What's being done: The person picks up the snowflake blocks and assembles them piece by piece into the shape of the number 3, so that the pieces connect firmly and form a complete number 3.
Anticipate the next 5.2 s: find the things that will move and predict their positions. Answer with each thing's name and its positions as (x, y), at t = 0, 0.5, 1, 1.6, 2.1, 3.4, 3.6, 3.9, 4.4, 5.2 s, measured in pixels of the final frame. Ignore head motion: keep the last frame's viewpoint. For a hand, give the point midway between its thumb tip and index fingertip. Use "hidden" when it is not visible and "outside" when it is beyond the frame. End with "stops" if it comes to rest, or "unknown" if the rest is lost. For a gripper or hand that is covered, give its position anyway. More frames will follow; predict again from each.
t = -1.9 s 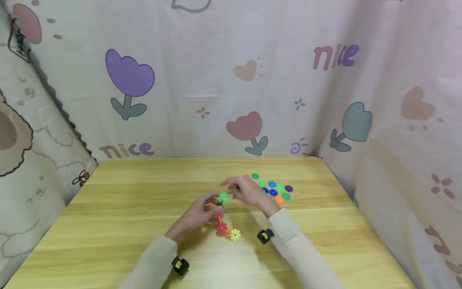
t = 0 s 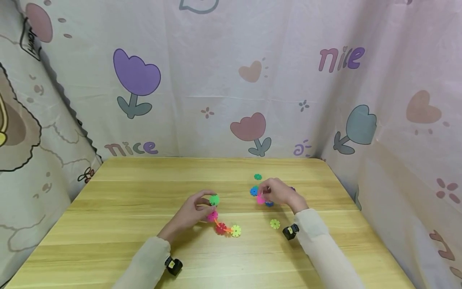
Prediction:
pink snowflake block: (261, 199) (248, 195) (240, 192) (234, 191) (231, 192) (225, 193) (225, 194) (226, 195) (212, 195) (213, 196)
right hand: (257, 198) (243, 194) (235, 192) (229, 191) (226, 192) (218, 195) (219, 195) (219, 196) (241, 187) (249, 193)

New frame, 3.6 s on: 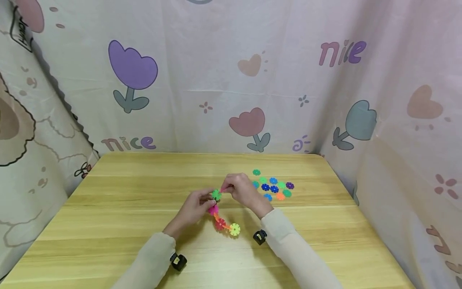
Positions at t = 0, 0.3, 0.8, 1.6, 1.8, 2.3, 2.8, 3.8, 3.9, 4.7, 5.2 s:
light green snowflake block: (217, 195) (217, 195) (207, 199) (211, 203) stops
pink snowflake block: (224, 190) (224, 191) (210, 191) (211, 192) (211, 192) (212, 191) (213, 191) stops
blue snowflake block: (252, 188) (252, 188) (252, 188) (252, 187) (252, 187) (249, 188) (241, 186) (223, 188) (222, 189) stops
right hand: (217, 191) (218, 192) (239, 183) (247, 189) (247, 189) (245, 190) (237, 187) (217, 187) (216, 188) stops

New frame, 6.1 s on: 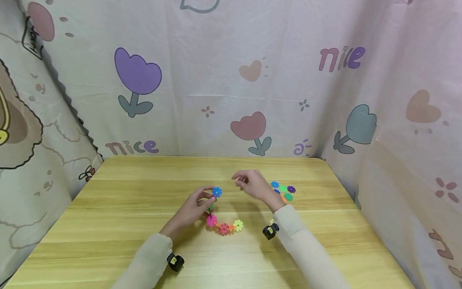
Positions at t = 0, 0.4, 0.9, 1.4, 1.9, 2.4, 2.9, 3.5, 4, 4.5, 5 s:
blue snowflake block: (269, 201) (269, 201) (267, 201) (267, 201) (266, 202) (259, 198) (249, 194) (240, 191) (231, 190) (227, 191) (228, 192)
right hand: (229, 183) (254, 191) (263, 202) (262, 204) (261, 205) (253, 197) (243, 194) (234, 191) (226, 193) (222, 194) (221, 195)

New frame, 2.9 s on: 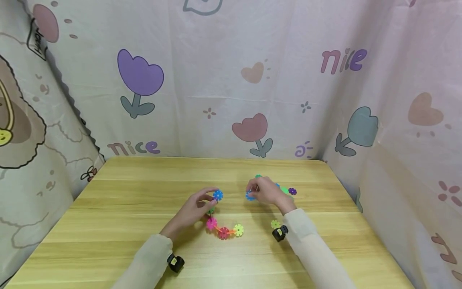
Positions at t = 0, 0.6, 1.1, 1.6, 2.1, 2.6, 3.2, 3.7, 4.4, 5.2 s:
blue snowflake block: (250, 195) (241, 192) (232, 191) (228, 192) (229, 193) stops
yellow snowflake block: (276, 225) (276, 225) (276, 225) (276, 225) (276, 225) (276, 225) (276, 225) (275, 224) (263, 209) (246, 197)
right hand: (244, 196) (236, 192) (227, 194) (223, 195) (222, 197) (227, 198) (263, 217) (271, 228) (258, 211) (241, 199)

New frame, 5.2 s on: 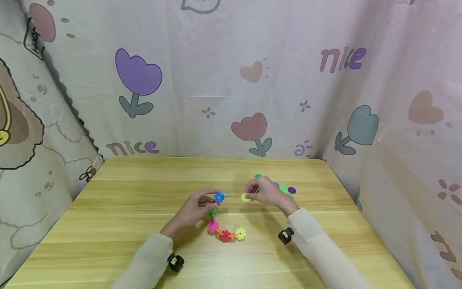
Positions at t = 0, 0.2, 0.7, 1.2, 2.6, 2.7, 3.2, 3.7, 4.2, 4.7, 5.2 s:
multicolored snowflake block assembly: (213, 226) (213, 226) (213, 226) (213, 226) (200, 197) (201, 197) (206, 200) (206, 203) (208, 204) stops
light green snowflake block: (212, 213) (212, 213) (212, 213) (212, 213) (202, 190) (203, 192) (207, 196) (208, 198) (209, 199) stops
pink snowflake block: hidden hidden hidden hidden (209, 194) (210, 195) (214, 202) (214, 204) stops
blue snowflake block: (219, 197) (220, 197) (220, 197) (219, 198) (216, 196) (216, 199) (220, 206) (220, 209) stops
blue snowflake block: (227, 196) (227, 196) (228, 196) (227, 197) (219, 204) (219, 207) (220, 214) (220, 217) stops
yellow snowflake block: (245, 197) (242, 195) (236, 195) (234, 196) (221, 211) (220, 214) (221, 221) (220, 225) (222, 226) stops
teal green snowflake block: (256, 191) (256, 191) (256, 191) (256, 191) (256, 191) (256, 191) (254, 190) (247, 193) (232, 198) (228, 202) (226, 204)
right hand: (240, 198) (236, 196) (230, 195) (229, 196) (249, 184) (254, 184) (249, 192) (242, 196) (227, 201) (221, 206) (221, 209)

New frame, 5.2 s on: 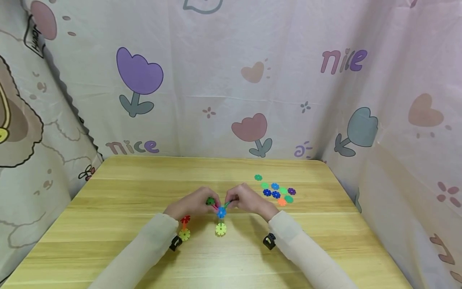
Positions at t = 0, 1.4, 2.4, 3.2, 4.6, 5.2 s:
teal green snowflake block: (258, 177) hidden (253, 183) (243, 189) (226, 198) (224, 199)
right hand: (221, 209) (248, 182) (247, 185) (237, 189) (220, 196) (219, 198)

